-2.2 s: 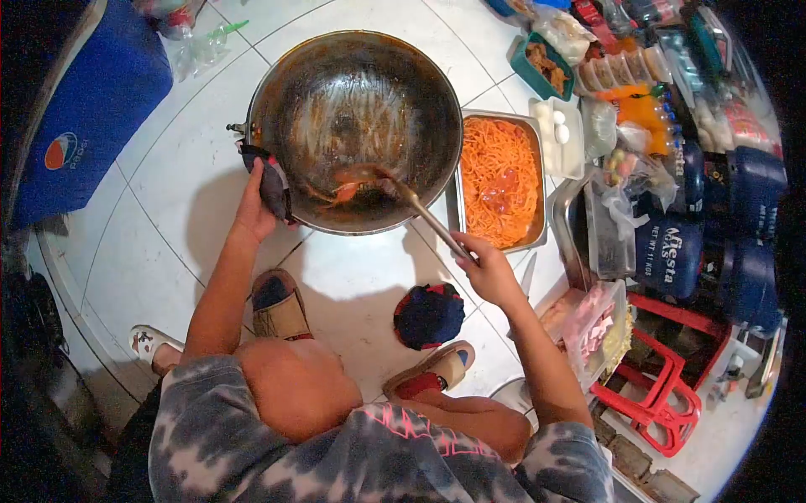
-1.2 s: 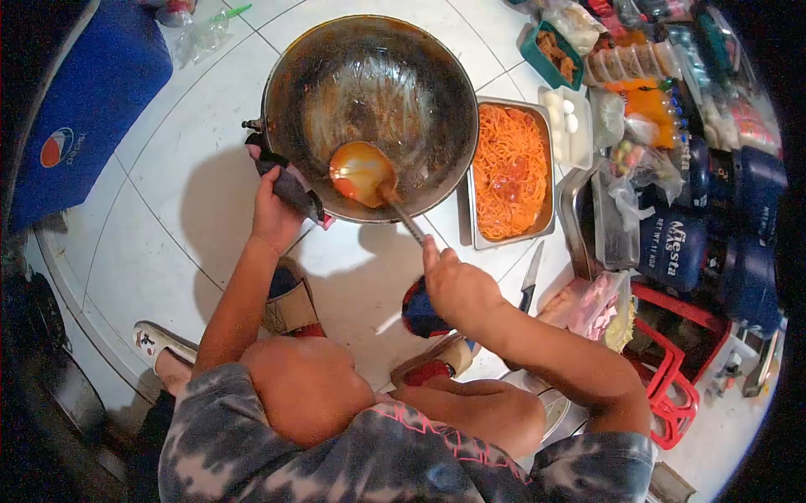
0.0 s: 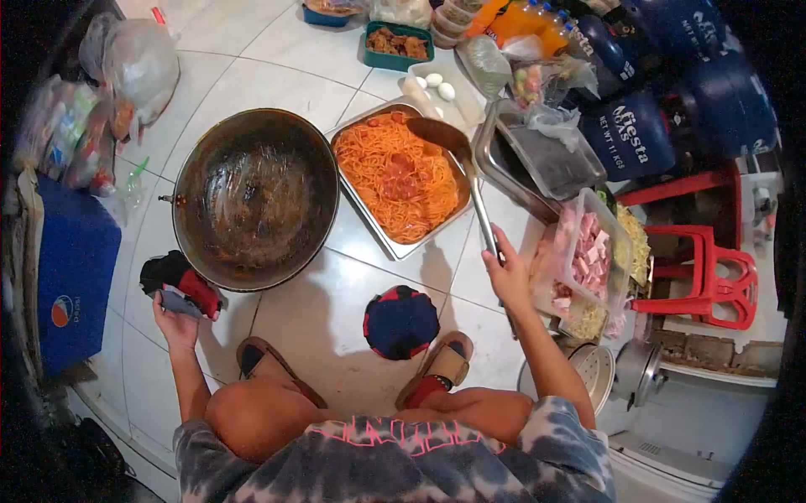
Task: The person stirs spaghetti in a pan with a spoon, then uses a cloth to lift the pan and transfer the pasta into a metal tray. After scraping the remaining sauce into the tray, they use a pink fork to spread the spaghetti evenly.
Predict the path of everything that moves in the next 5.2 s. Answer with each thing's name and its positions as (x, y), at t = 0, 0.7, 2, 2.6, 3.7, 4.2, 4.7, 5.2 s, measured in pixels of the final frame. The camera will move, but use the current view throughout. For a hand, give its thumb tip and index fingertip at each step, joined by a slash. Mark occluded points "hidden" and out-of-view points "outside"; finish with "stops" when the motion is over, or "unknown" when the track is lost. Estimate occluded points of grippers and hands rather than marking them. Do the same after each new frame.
large dark metal wok: (256, 199) (256, 199) (257, 200) (257, 202) (247, 167) (296, 83) (307, 73) (307, 73)
long metal serving spoon: (469, 174) (460, 201) (315, 245) (295, 233) (272, 194) (310, 103) (328, 88) (328, 88)
black, red and grey cloth potholder: (181, 285) (202, 301) (249, 315) (264, 304) (241, 249) (275, 131) (294, 204) (355, 288)
left hand: (157, 291)/(171, 276) (176, 299)/(193, 290) (219, 300)/(238, 286) (243, 295)/(256, 289) (227, 242)/(229, 241) (267, 123)/(271, 123) (284, 205)/(290, 201) (353, 302)/(363, 279)
right hand: (485, 253)/(494, 226) (482, 268)/(488, 244) (326, 262)/(324, 247) (370, 270)/(372, 256) (463, 330)/(458, 325) (458, 349)/(454, 344) (440, 334)/(443, 317) (417, 338)/(416, 310)

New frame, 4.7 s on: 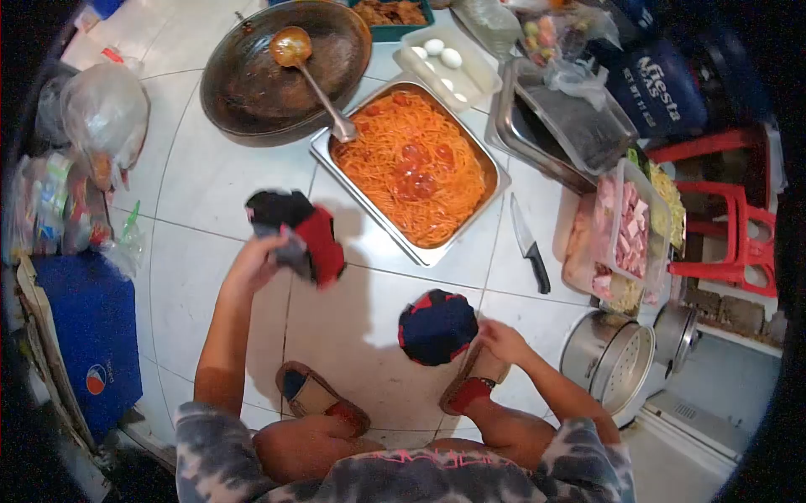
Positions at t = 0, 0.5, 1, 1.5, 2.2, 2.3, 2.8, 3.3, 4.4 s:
black, red and grey cloth potholder: (297, 235) (375, 304) (207, 284) (316, 289) (245, 381) (271, 386) (327, 446) hidden outside
round navy potholder with red trim: (437, 327) (434, 334) (437, 341) (414, 335) (316, 403) (346, 400) hidden hidden hidden
left hand: (285, 240)/(292, 231) (382, 341)/(389, 308) (194, 315)/(198, 291) (326, 330)/(332, 307) (278, 449)/(282, 432) (317, 464)/(310, 445) outside unknown
right hand: (479, 340)/(481, 320) (455, 344)/(451, 315) (462, 336)/(464, 313) (444, 342)/(421, 333) (580, 427)/(581, 422) (583, 425)/(584, 421) (595, 446)/(589, 439) (730, 388)/(725, 381) unknown

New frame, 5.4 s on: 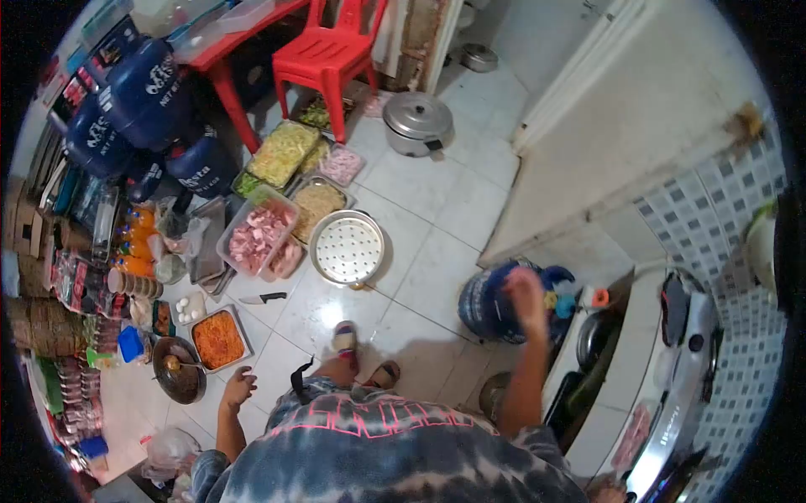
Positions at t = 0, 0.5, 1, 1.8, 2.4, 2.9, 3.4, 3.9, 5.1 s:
pink plastic serving fork: hidden hidden hidden hidden hidden outside outside outside (338, 111)
left hand: (252, 381)/(250, 370) (260, 299)/(264, 303) (328, 254)/(327, 253) (319, 194)/(323, 198) (283, 96)/(280, 100) (312, 77)/(310, 85) (335, 83)/(333, 93) (349, 100)/(347, 111) (484, 224)/(480, 230)
right hand: (521, 280)/(516, 274) (461, 272)/(460, 269) (507, 158)/(505, 158) (425, 71)/(422, 73) outside outside outside outside (313, 104)/(308, 112)

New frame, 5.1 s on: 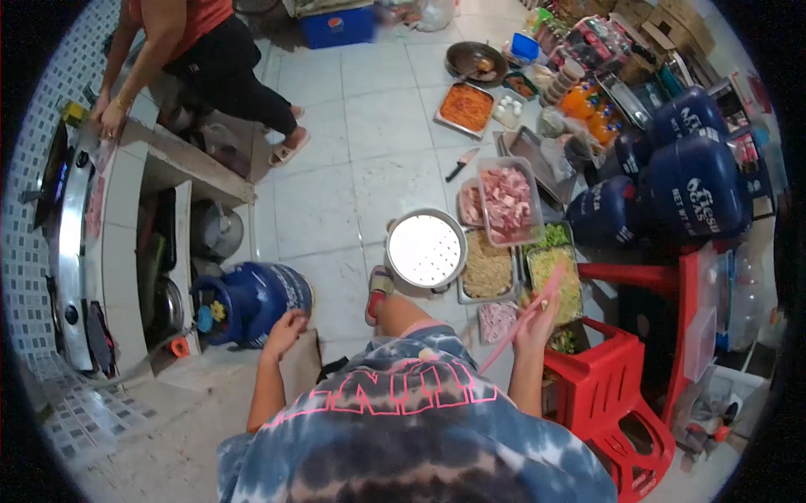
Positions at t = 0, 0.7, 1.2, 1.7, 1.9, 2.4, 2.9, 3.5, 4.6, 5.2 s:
pink plastic serving fork: (525, 317) (415, 128) (432, 172) (469, 113) (489, 89) (477, 100) (474, 122) (457, 100) (461, 106) (468, 109)
left hand: (302, 320)/(303, 315) (248, 258)/(252, 258) (273, 105)/(275, 115) (384, 69)/(388, 75) (396, 66)/(399, 71) (435, 82)/(434, 85) (444, 77)/(444, 79) (443, 81)/(445, 84) stops
right hand: (552, 295)/(550, 289) (410, 146)/(415, 140) (426, 175)/(426, 180) (467, 113)/(461, 121) (486, 89)/(483, 96) (472, 108)/(478, 108) (468, 127)/(474, 130) (459, 111)/(464, 110) (461, 116)/(466, 117) (474, 118)/(476, 118)

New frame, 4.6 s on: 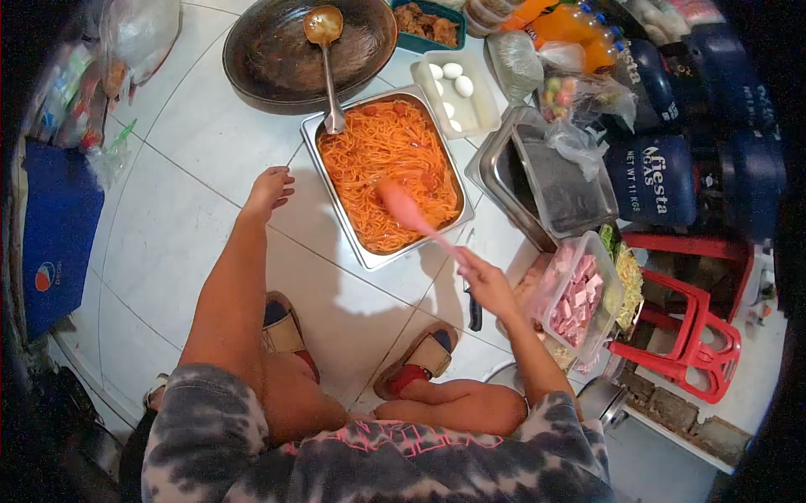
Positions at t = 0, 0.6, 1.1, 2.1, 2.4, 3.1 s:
pink plastic serving fork: (419, 221) (421, 196) (437, 177) (444, 197) (428, 201) (422, 209)
left hand: (286, 173)/(288, 171) (284, 175)/(289, 171) (292, 174)/(294, 172) (301, 177)/(304, 172) (311, 176)/(314, 172) (298, 183)/(301, 178)
right hand: (460, 269)/(461, 248) (463, 223)/(459, 210) (472, 208)/(471, 196) (466, 209)/(477, 210) (434, 213)/(440, 219) (425, 219)/(428, 220)

